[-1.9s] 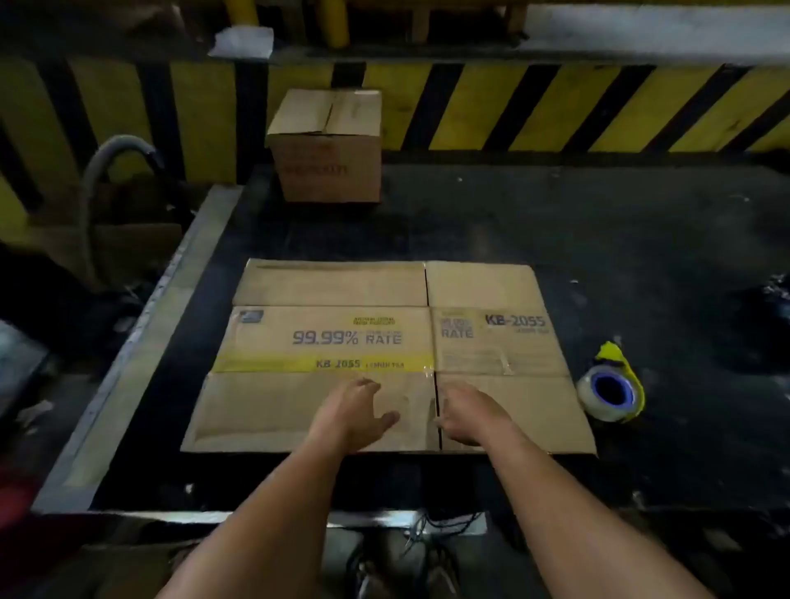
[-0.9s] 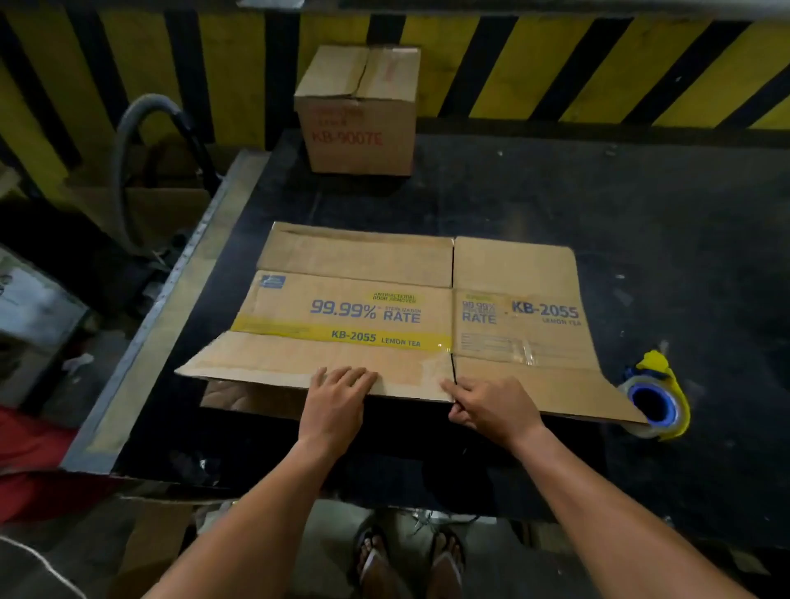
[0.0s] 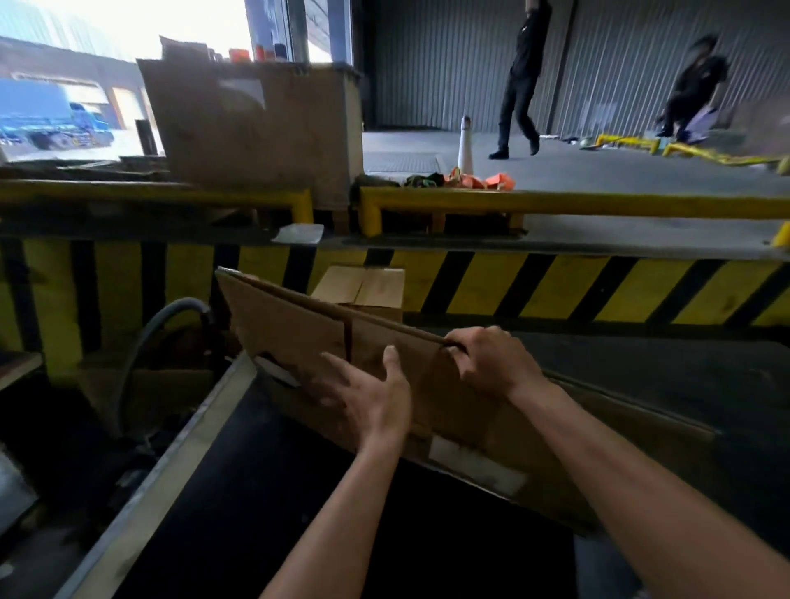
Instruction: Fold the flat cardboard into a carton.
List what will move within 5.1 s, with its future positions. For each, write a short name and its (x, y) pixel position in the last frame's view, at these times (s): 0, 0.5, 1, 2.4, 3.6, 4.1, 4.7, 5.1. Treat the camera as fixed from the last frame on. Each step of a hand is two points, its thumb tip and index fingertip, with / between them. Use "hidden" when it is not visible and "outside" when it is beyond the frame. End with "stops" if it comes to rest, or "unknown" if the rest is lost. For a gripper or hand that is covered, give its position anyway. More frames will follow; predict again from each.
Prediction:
large brown cardboard carton: (432, 401) (441, 430) (437, 459) (403, 458) (402, 497) (410, 488) (406, 474) (412, 475)
left hand: (392, 347)/(327, 349) (394, 284)/(350, 288) (406, 313)/(373, 319) (321, 357)/(309, 335) (323, 416)/(324, 390) (336, 427)/(308, 372) (318, 421)/(317, 371) (335, 435)/(320, 371)
right hand: (447, 347)/(437, 345) (428, 316)/(427, 339) (425, 343)/(422, 366) (489, 369)/(485, 340) (499, 451)/(491, 380) (505, 448)/(495, 382) (501, 437)/(496, 381) (499, 426)/(498, 381)

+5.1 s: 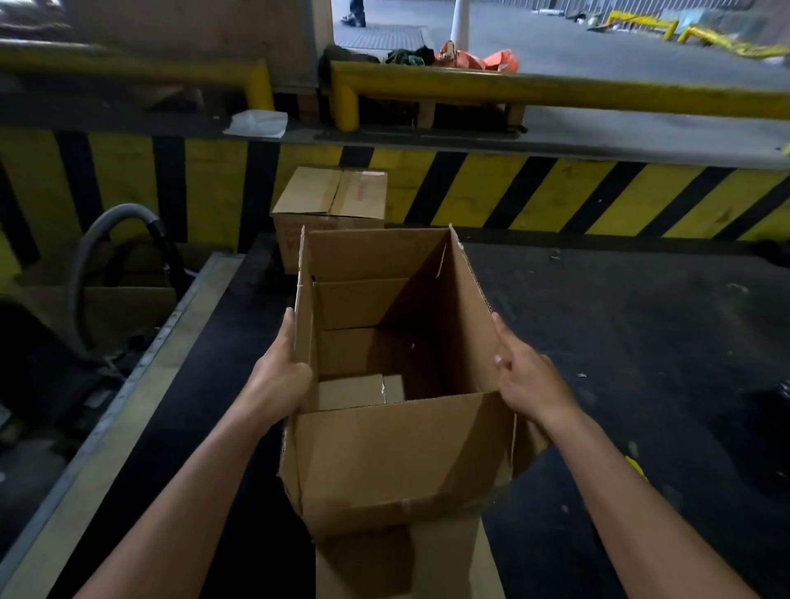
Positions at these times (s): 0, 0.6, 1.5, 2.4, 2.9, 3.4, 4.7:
large brown cardboard carton: (401, 408) (395, 417) (388, 409) (385, 385) (378, 390) (391, 408) (393, 403)
left hand: (313, 369)/(290, 297) (319, 370)/(307, 298) (319, 344)/(289, 278) (311, 343)/(292, 281) (312, 344)/(292, 285) (346, 336)/(324, 294) (392, 312)/(374, 274)
right hand: (498, 356)/(500, 308) (443, 414)/(445, 363) (385, 348)/(402, 318) (366, 286)/(372, 294) (372, 305)/(363, 258) (408, 355)/(413, 346) (385, 462)/(488, 458)

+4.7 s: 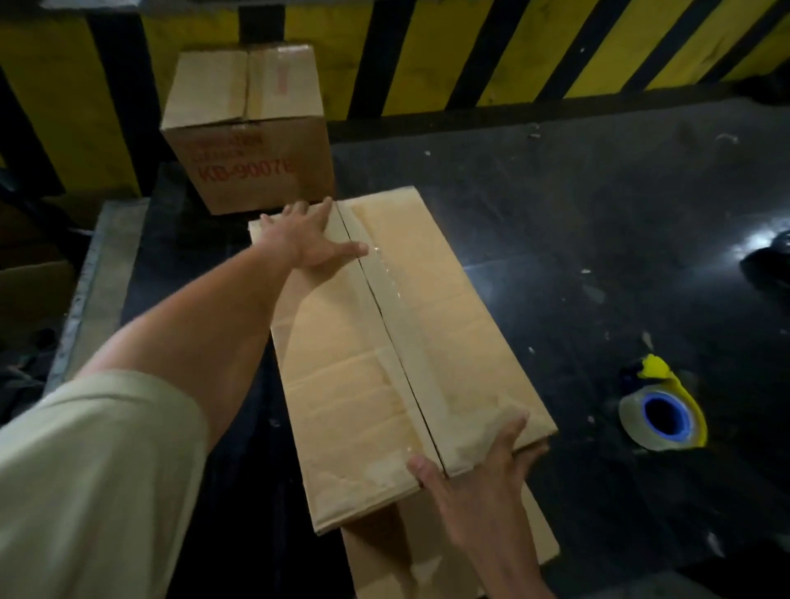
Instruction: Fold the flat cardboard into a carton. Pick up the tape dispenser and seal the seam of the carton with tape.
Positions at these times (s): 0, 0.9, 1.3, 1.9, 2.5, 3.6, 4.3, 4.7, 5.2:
large brown cardboard carton: (395, 364) (357, 390) (392, 399) (406, 398) (395, 396) stops
yellow and blue tape dispenser: (664, 408) (664, 408) (664, 408) (664, 408) (664, 408) (639, 405) (591, 314) (361, 356) (281, 364)
left hand: (367, 246)/(330, 197) (239, 393)/(144, 398) (274, 410)/(185, 398) (291, 407)/(203, 399) (558, 369)/(523, 323) (575, 372)/(532, 325) (448, 387)/(419, 347) (274, 424)/(250, 383) (219, 437)/(220, 391)
right hand: (408, 452)/(528, 412) (473, 333)/(478, 288) (530, 325)/(519, 305) (540, 316)/(540, 291) (618, 363)/(617, 348) (664, 394)/(669, 390) (615, 318)/(611, 282) (340, 386)/(358, 315) (254, 396)/(255, 323)

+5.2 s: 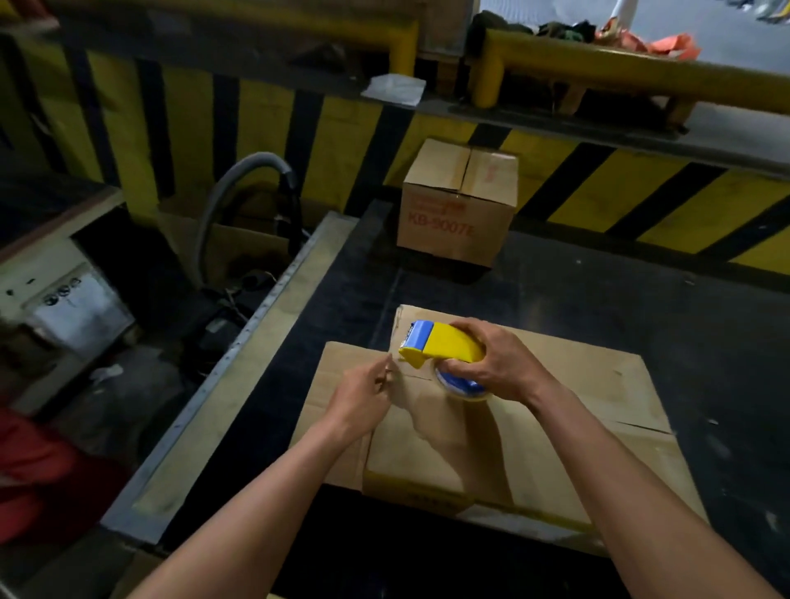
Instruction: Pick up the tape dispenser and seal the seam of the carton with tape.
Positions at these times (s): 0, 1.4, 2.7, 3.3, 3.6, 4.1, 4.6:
yellow and blue tape dispenser: (449, 356) (448, 347) (473, 360) (488, 371) stops
left hand: (390, 384)/(400, 355) (396, 330)/(401, 330) (389, 338)/(385, 339) (378, 353)/(377, 353) (380, 356)/(379, 357) (385, 355)/(383, 354) (386, 358)/(386, 363)
right hand: (440, 363)/(452, 319) (448, 358)/(445, 305) (475, 370)/(462, 324) (492, 378)/(476, 334) (498, 380)/(480, 339) stops

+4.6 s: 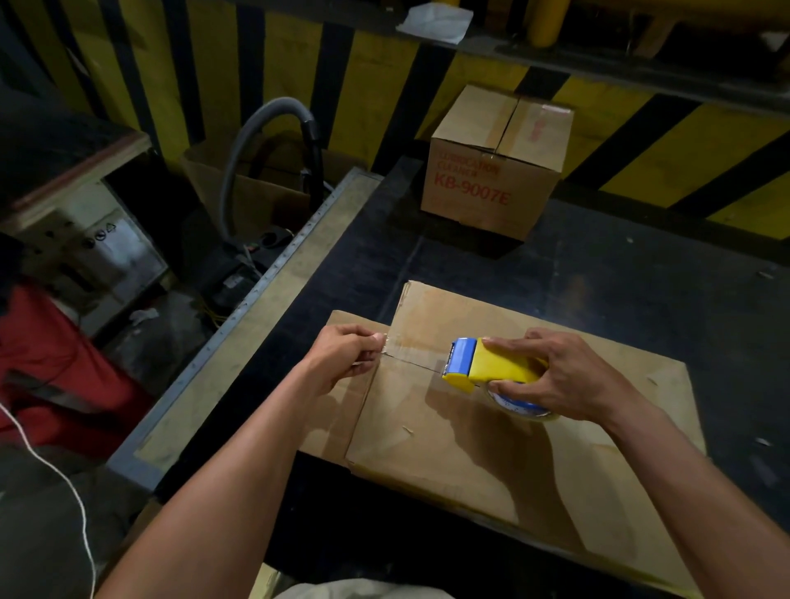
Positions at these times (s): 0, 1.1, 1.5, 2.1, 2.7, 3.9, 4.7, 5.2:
yellow and blue tape dispenser: (497, 372) (493, 374) (494, 374) (493, 374) (492, 373) (525, 393) (567, 398) (563, 398)
left hand: (383, 340)/(384, 344) (387, 335)/(376, 346) (381, 335)/(390, 324) (416, 380)/(402, 337) (434, 393)/(414, 341) (461, 409)/(457, 356) (473, 412)/(461, 352) (507, 421)/(497, 371)
right hand: (499, 384)/(488, 329) (491, 384)/(483, 331) (491, 383)/(481, 330) (487, 379)/(479, 330) (484, 374)/(479, 326) (510, 394)/(504, 342) (572, 405)/(546, 359) (560, 403)/(534, 363)

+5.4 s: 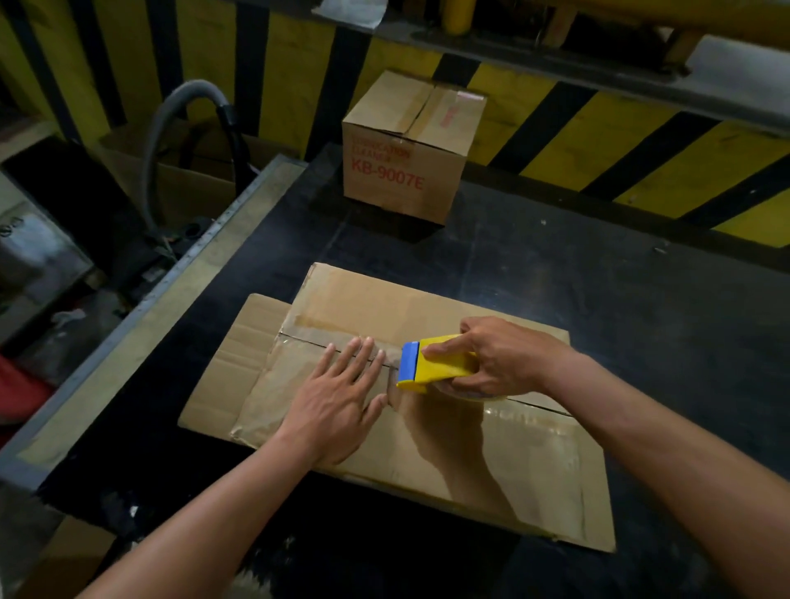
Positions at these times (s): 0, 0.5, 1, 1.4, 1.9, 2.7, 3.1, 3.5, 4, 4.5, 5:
yellow and blue tape dispenser: (444, 367) (478, 379) (489, 371) (521, 387) (524, 388) (529, 391) (555, 396) (567, 399) (606, 411) (606, 412) (635, 424)
left hand: (386, 391)/(382, 344) (397, 389)/(392, 341) (430, 401)/(416, 351) (430, 400)/(425, 359) (472, 417)/(470, 373) (474, 420)/(464, 369) (475, 419)/(459, 368) (508, 423)/(498, 375) (513, 429)/(496, 375) (540, 437)/(525, 386) (539, 434)/(525, 384)
right hand: (442, 379)/(421, 342) (470, 387)/(451, 346) (490, 384)/(466, 346) (519, 401)/(494, 357) (518, 398)/(496, 354) (523, 398)/(500, 356) (552, 403)/(524, 360) (558, 407)/(536, 364) (605, 422)/(576, 377) (605, 416)/(576, 376) (635, 437)/(606, 395)

